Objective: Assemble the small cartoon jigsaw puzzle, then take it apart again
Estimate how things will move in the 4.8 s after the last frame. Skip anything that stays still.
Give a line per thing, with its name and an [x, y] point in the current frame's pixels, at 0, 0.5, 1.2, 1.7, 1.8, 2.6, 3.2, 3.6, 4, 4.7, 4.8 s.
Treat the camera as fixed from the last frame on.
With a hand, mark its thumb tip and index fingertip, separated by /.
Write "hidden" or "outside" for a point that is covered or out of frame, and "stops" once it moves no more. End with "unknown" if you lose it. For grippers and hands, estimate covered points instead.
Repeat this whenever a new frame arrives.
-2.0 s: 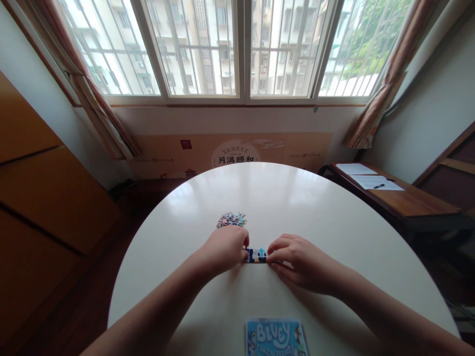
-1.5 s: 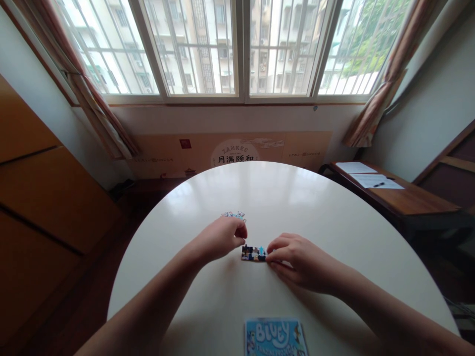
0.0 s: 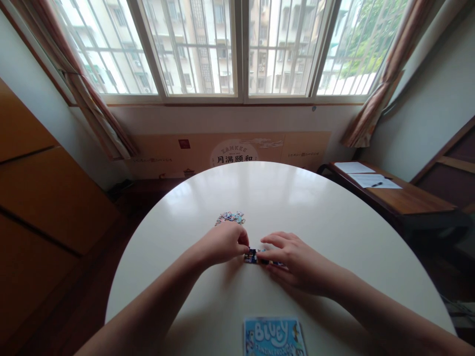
assembled cartoon jigsaw section: [258, 257] [258, 257] [258, 257] [258, 257] [258, 257] [257, 253] [259, 250] [259, 248] [266, 251] stops
small dark jigsaw piece: [247, 250] [248, 250] [241, 235] [229, 217] [230, 216] hidden hidden hidden hidden hidden hidden
small cluster of joined jigsaw pieces: hidden hidden hidden hidden hidden [254, 252] [254, 251] [254, 248] [262, 242] [266, 240] [266, 240]
left hand: [244, 252]/[247, 254] [249, 249]/[248, 253] [241, 231]/[235, 237] [228, 215]/[226, 220] [230, 214]/[229, 219] [251, 252]/[255, 250] [249, 248]/[251, 251] [250, 247]/[250, 249] [259, 241]/[259, 243] [266, 240]/[263, 244] [266, 240]/[263, 244]
right hand: [269, 267]/[257, 262] [268, 267]/[255, 265] [269, 269]/[256, 265] [270, 270]/[255, 266] [269, 270]/[256, 266] [269, 265]/[255, 263] [271, 264]/[257, 259] [272, 265]/[255, 254] [271, 247]/[268, 248] stops

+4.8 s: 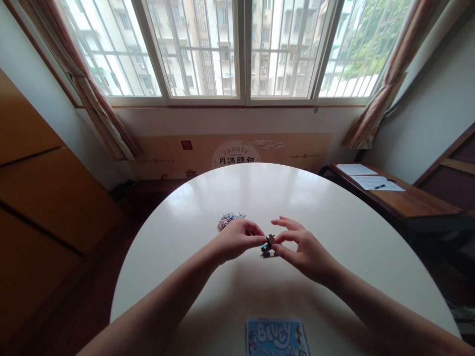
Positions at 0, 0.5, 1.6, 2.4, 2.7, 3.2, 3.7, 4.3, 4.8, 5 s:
small cluster of joined jigsaw pieces: [269, 241] [269, 241] [269, 241] [270, 243] [271, 242] [271, 243] [272, 241] [270, 240] [275, 232] [274, 235]
left hand: [269, 241]/[266, 245] [267, 241]/[264, 246] [267, 242]/[262, 247] [250, 226]/[248, 229] [223, 220]/[222, 224] [224, 232]/[222, 234] [246, 228]/[244, 230] [265, 244]/[265, 247] [236, 213]/[235, 219] [237, 222]/[235, 227]
right hand: [274, 248]/[272, 251] [275, 248]/[273, 250] [277, 246]/[274, 249] [277, 245]/[275, 249] [277, 245]/[275, 247] [278, 246]/[276, 248] [278, 243]/[276, 245] [276, 243]/[275, 244] [283, 236]/[278, 237] [281, 237]/[276, 239]

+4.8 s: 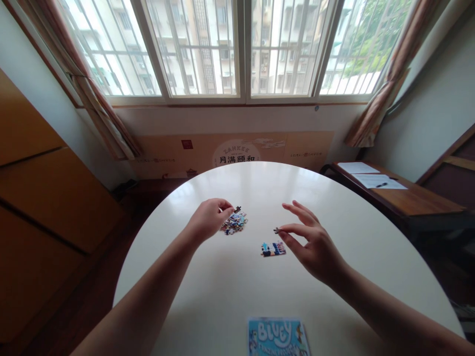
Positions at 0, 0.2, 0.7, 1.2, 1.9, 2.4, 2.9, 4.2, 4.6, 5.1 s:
small cluster of joined jigsaw pieces: [276, 230] [274, 233] [274, 233] [271, 236] [227, 222] hidden hidden hidden hidden hidden
left hand: [236, 212]/[235, 217] [237, 221]/[236, 225] [236, 216]/[236, 219] [266, 237]/[267, 240] [226, 224]/[222, 228] [225, 217]/[221, 221] [223, 232]/[225, 230] [220, 214]/[219, 218] [253, 239]/[254, 236] [263, 251]/[266, 248]
right hand: [283, 234]/[278, 235] [282, 236]/[276, 237] [280, 236]/[275, 237] [278, 239]/[274, 237] [282, 237]/[275, 237] [283, 243]/[276, 241] [279, 248]/[272, 249] [281, 252]/[272, 251] [282, 254]/[272, 249] [276, 255]/[268, 255]

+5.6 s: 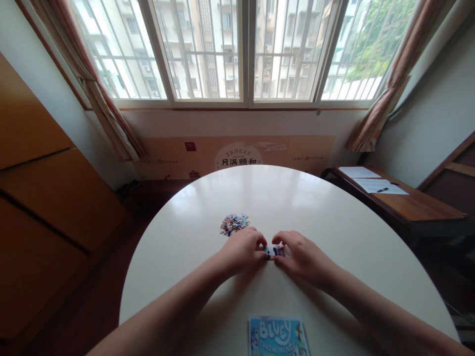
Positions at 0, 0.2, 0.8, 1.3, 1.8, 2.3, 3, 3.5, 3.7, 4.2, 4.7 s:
light blue jigsaw piece: [266, 249] [265, 248] [259, 240] [232, 218] hidden hidden hidden hidden hidden hidden hidden
dark blue and white jigsaw piece: hidden hidden hidden [272, 253] [272, 253] [273, 252] [248, 218] [233, 222] hidden hidden hidden
reddish jigsaw piece: hidden hidden hidden hidden hidden hidden [280, 245] [279, 248] [276, 247] [277, 240] [250, 213]
left hand: [265, 257]/[267, 250] [264, 258]/[266, 250] [256, 239]/[258, 239] [230, 222]/[229, 220] [255, 240]/[257, 239] [267, 257]/[272, 253] [244, 220]/[244, 224] [231, 224]/[229, 227] [234, 218]/[232, 220] [274, 249]/[276, 238] [250, 220]/[249, 215]
right hand: [280, 256]/[274, 246] [282, 255]/[277, 246] [282, 255]/[276, 250] [283, 256]/[278, 253] [284, 257]/[280, 250] [285, 256]/[281, 256] [281, 246]/[276, 245] [281, 249]/[275, 247] [280, 247]/[274, 244] [279, 237]/[279, 230] [282, 232]/[277, 223]

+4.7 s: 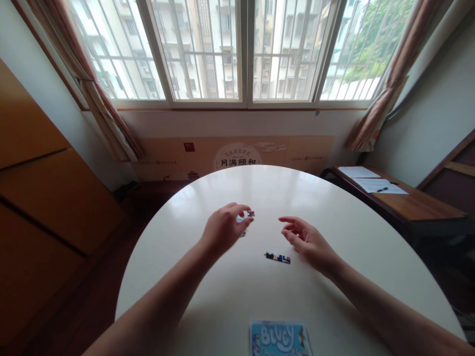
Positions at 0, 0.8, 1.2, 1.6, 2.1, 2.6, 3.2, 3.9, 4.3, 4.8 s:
left hand: [251, 221]/[250, 216] [229, 218]/[232, 213] [230, 234]/[231, 209] [227, 240]/[231, 212] [226, 239]/[230, 212] [228, 239]/[230, 212] [267, 263]/[272, 254] [266, 258]/[269, 258] [238, 223]/[240, 223] [231, 213]/[229, 213]
right hand: [283, 233]/[279, 224] [270, 227]/[262, 221] [256, 218]/[246, 215] [255, 221]/[246, 217] [261, 218]/[250, 216] [265, 211]/[255, 209] [284, 250]/[277, 247] [285, 259]/[279, 259] [284, 259]/[282, 261] [283, 253]/[278, 255]

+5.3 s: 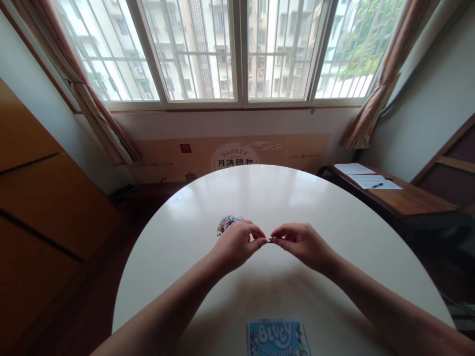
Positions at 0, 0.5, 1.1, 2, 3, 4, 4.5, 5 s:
pile of loose jigsaw pieces: [229, 223] [229, 223] [229, 223] [229, 223] [229, 223] [227, 232] [239, 230] [242, 228]
left hand: [267, 241]/[266, 245] [264, 240]/[264, 244] [227, 221]/[224, 226] [264, 253]/[266, 241] [231, 231]/[237, 226] [227, 216]/[229, 209] [239, 225]/[239, 213] [245, 223]/[242, 212]
right hand: [273, 242]/[270, 241] [273, 245]/[271, 243] [275, 242]/[274, 242] [271, 246]/[275, 245] [277, 244]/[271, 244] [238, 246]/[230, 228] [252, 236]/[244, 222] [252, 229]/[245, 218]

